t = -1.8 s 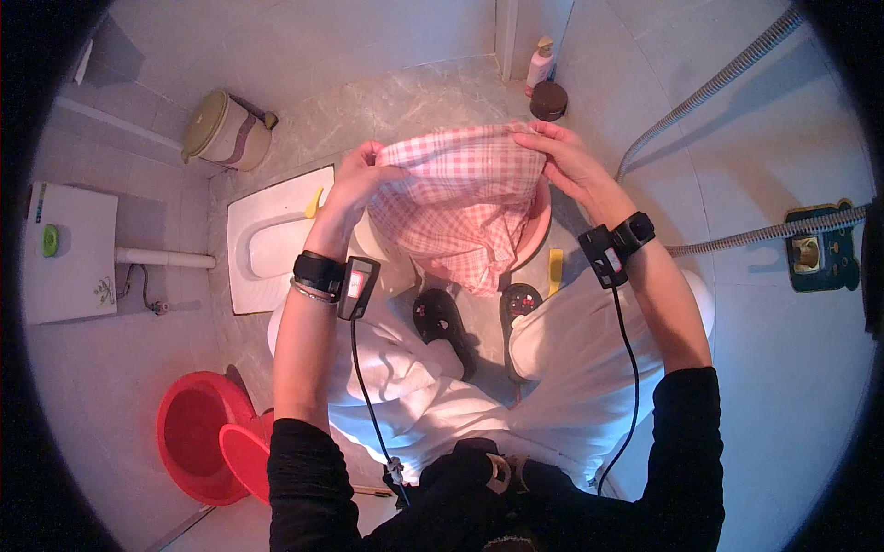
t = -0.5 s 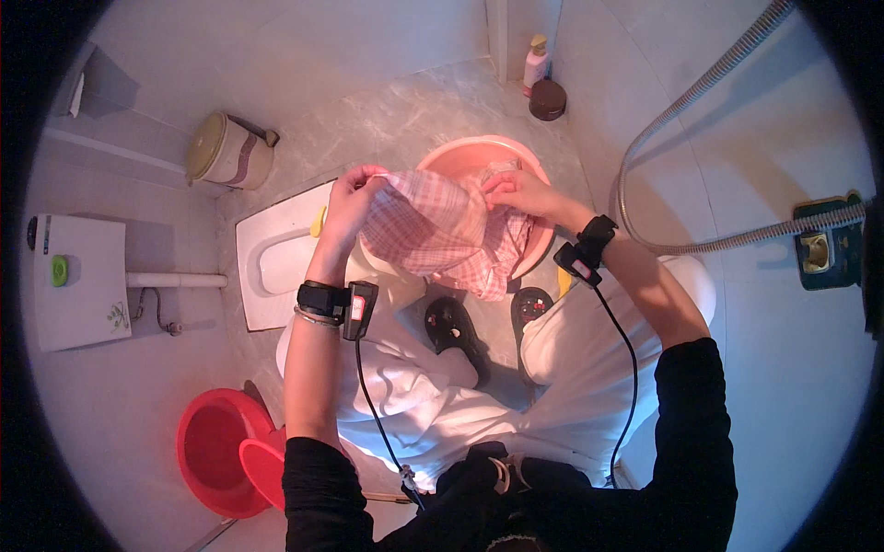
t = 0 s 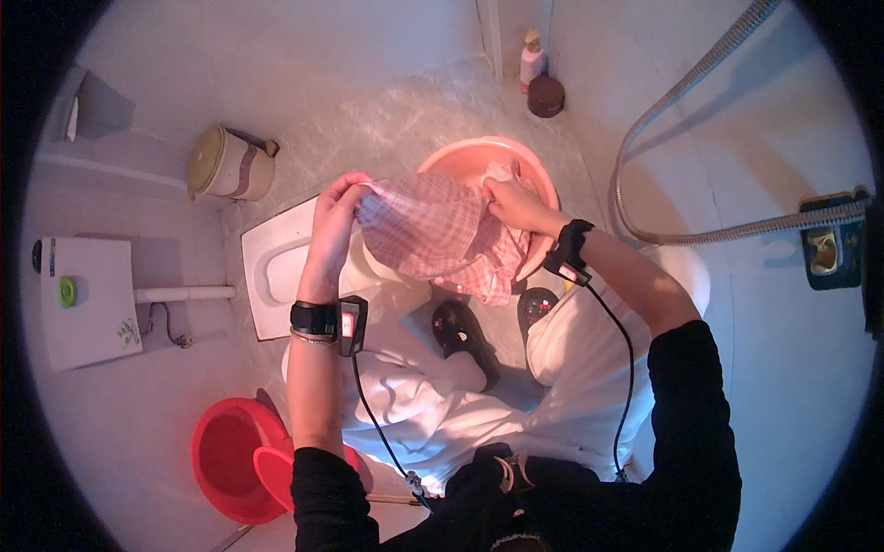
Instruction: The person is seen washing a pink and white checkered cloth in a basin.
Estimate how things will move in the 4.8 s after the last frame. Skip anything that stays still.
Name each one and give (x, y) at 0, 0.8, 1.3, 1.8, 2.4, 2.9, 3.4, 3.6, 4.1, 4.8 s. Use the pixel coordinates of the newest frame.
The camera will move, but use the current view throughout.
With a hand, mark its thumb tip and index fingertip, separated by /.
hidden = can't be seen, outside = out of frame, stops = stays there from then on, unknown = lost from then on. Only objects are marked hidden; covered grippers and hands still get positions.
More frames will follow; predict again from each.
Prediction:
pink and white checkered cloth: (442, 232) (434, 213) (423, 209) (421, 193) (449, 222) (465, 231) (456, 238) stops
left hand: (363, 190)/(369, 184) (333, 172)/(336, 178) (300, 165)/(308, 176) (297, 157)/(304, 174) (366, 178)/(360, 193) (401, 203)/(376, 186) (387, 178)/(383, 173) (345, 158)/(347, 154) (252, 194)/(261, 192) (288, 219)/(299, 228)
right hand: (487, 209)/(484, 192) (517, 164)/(519, 156) (487, 201)/(469, 159) (506, 122)/(490, 123) (506, 161)/(508, 168) (517, 191)/(531, 170) (483, 86)/(473, 92) (509, 47)/(478, 66) (577, 299)/(592, 290) (595, 284)/(599, 276)

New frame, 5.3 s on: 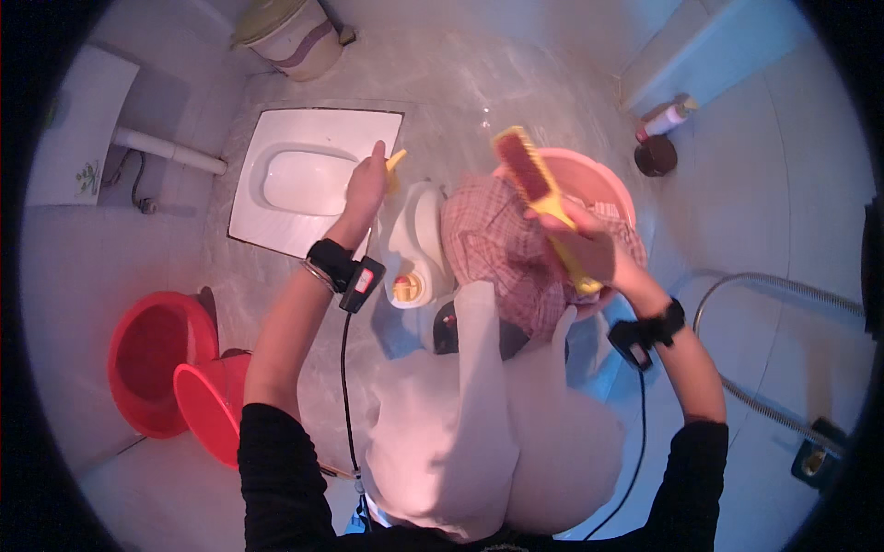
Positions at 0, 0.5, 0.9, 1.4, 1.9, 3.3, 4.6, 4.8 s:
pink and white checkered cloth: (522, 246) (522, 246) (522, 246) (522, 246) (522, 246) (516, 239) (535, 257) (528, 266)
yellow scrub brush with red bristles: (544, 201) (434, 169) (433, 170) (573, 194) (704, 274) (592, 220) (596, 269) (609, 267)
left hand: (380, 146)/(392, 172) (387, 163)/(403, 172) (387, 159)/(404, 172) (376, 131)/(371, 138) (493, 132)/(487, 141) (514, 228)/(507, 233) (525, 302)/(518, 299) (518, 279)/(510, 278)
right hand: (555, 221)/(541, 218) (445, 184)/(435, 196) (450, 187)/(442, 200) (560, 194)/(540, 202) (685, 226)/(665, 219) (579, 221)/(570, 216) (552, 234)/(561, 228) (577, 240)/(578, 222)

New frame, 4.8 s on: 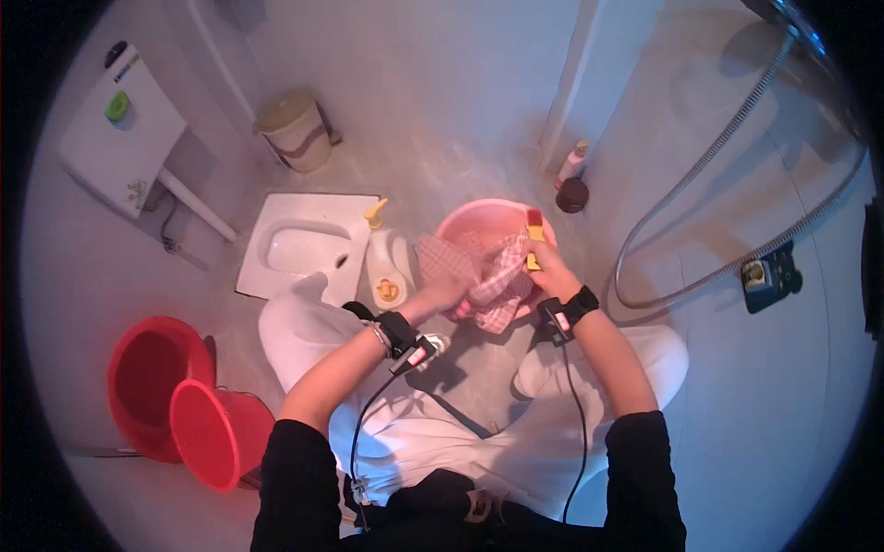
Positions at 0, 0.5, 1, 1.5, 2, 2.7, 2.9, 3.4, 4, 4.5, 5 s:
pink and white checkered cloth: (483, 276) (503, 255) (512, 255) (514, 261) (523, 263) (510, 251) (511, 249) (512, 254) (521, 265) (517, 247) (497, 249)
yellow scrub brush with red bristles: (535, 237) (555, 203) (558, 200) (572, 206) (559, 204) (581, 196) (593, 198) (578, 197) (582, 188) (592, 177) (503, 220)
left hand: (474, 284)/(470, 290) (498, 287)/(479, 258) (492, 303)/(478, 294) (472, 279)/(463, 264) (488, 269)/(475, 248) (475, 213)/(479, 212) (477, 209)/(480, 212) (487, 225)/(482, 235) (515, 238)/(513, 243) (487, 207)/(501, 215) (467, 196)/(496, 205)
right hand: (525, 251)/(523, 237) (550, 236)/(544, 218) (563, 210)/(549, 204) (561, 219)/(555, 216) (553, 223)/(541, 216) (568, 206)/(563, 204) (574, 206)/(572, 205) (566, 205)/(560, 207) (567, 195)/(561, 201) (580, 202)/(577, 200) (522, 250)/(524, 222)

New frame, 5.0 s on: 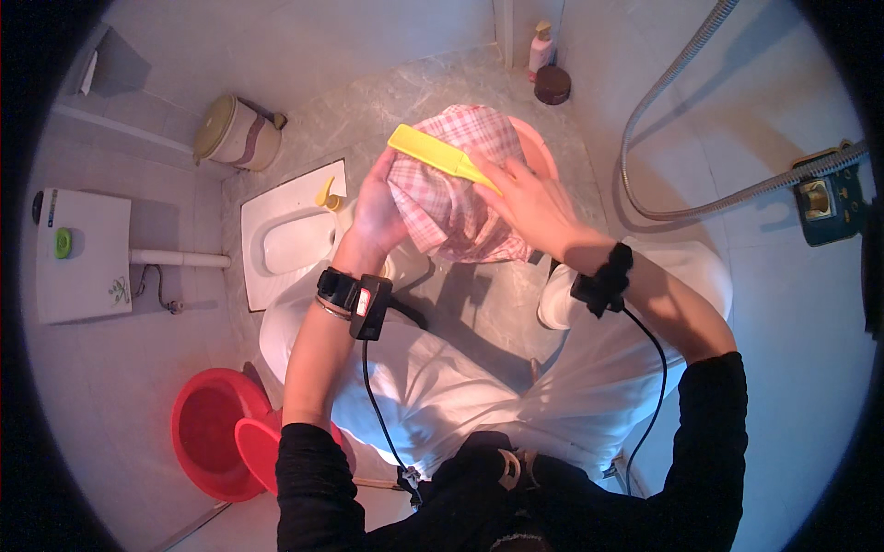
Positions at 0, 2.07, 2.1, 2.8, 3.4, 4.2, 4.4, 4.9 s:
pink and white checkered cloth: (456, 193) (448, 197) (449, 198) (437, 204) (460, 206) (451, 209) (445, 205) (447, 202)
yellow scrub brush with red bristles: (449, 159) (458, 147) (457, 144) (449, 148) (461, 145) (442, 164) (447, 146) (449, 149)
left hand: (397, 146)/(438, 140) (397, 168)/(442, 156) (397, 170)/(441, 157) (387, 177)/(431, 164) (407, 177)/(455, 168) (406, 181)/(446, 170) (402, 177)/(443, 164) (398, 179)/(442, 167)
right hand: (485, 186)/(476, 150) (474, 202)/(462, 173) (473, 193)/(460, 165) (479, 190)/(467, 158) (473, 183)/(463, 157) (469, 197)/(455, 168) (474, 185)/(459, 154) (472, 191)/(459, 162)

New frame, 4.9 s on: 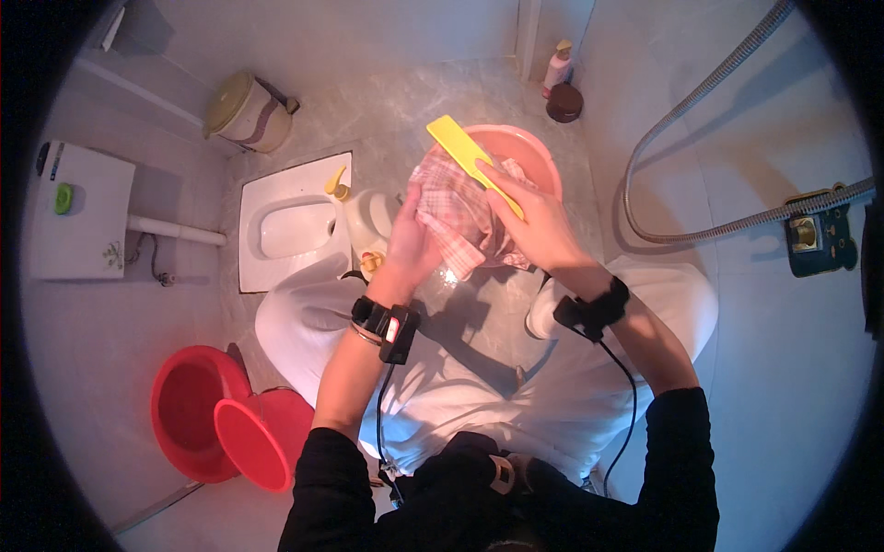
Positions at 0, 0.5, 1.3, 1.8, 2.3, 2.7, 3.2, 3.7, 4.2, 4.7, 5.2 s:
pink and white checkered cloth: (461, 211) (462, 211) (480, 197) (465, 215) (462, 212) (470, 211) (462, 216) (460, 197) (464, 217) (472, 211) (468, 194)
yellow scrub brush with red bristles: (474, 161) (476, 152) (455, 189) (463, 178) (478, 168) (477, 162) (458, 170) (439, 210) (459, 187) (488, 157) (447, 199)
right hand: (491, 206)/(481, 175) (498, 189)/(492, 157) (476, 226)/(464, 196) (489, 216)/(477, 186) (493, 207)/(485, 179) (486, 199)/(482, 167) (485, 212)/(476, 178) (478, 233)/(468, 200) (491, 217)/(483, 185) (500, 191)/(496, 161) (479, 227)/(469, 195)

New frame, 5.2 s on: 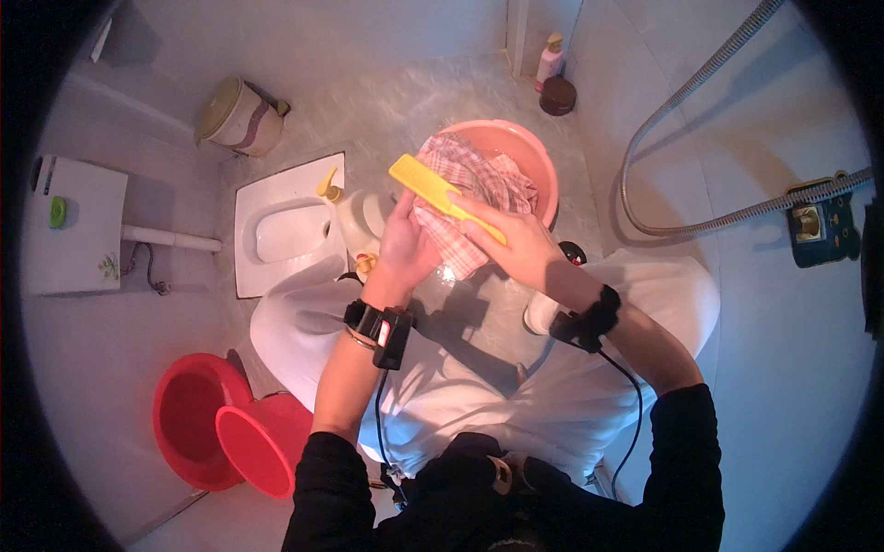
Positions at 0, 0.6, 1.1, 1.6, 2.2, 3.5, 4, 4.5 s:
pink and white checkered cloth: (466, 190) (462, 205) (465, 219) (462, 203) (471, 198) (463, 211) (470, 204) (465, 214)
yellow scrub brush with red bristles: (443, 196) (475, 151) (458, 184) (474, 146) (456, 198) (461, 171) (493, 153) (475, 155)
left hand: (413, 186)/(454, 176) (416, 179)/(460, 170) (422, 177)/(455, 162) (426, 169)/(464, 156) (418, 183)/(457, 172) (416, 183)/(458, 172) (423, 183)/(465, 176) (426, 184)/(465, 181)
right hand: (476, 223)/(466, 191) (493, 192)/(486, 159) (486, 219)/(475, 188) (494, 182)/(489, 155) (484, 227)/(476, 191) (486, 210)/(476, 175) (501, 184)/(501, 157) (488, 189)/(482, 187)

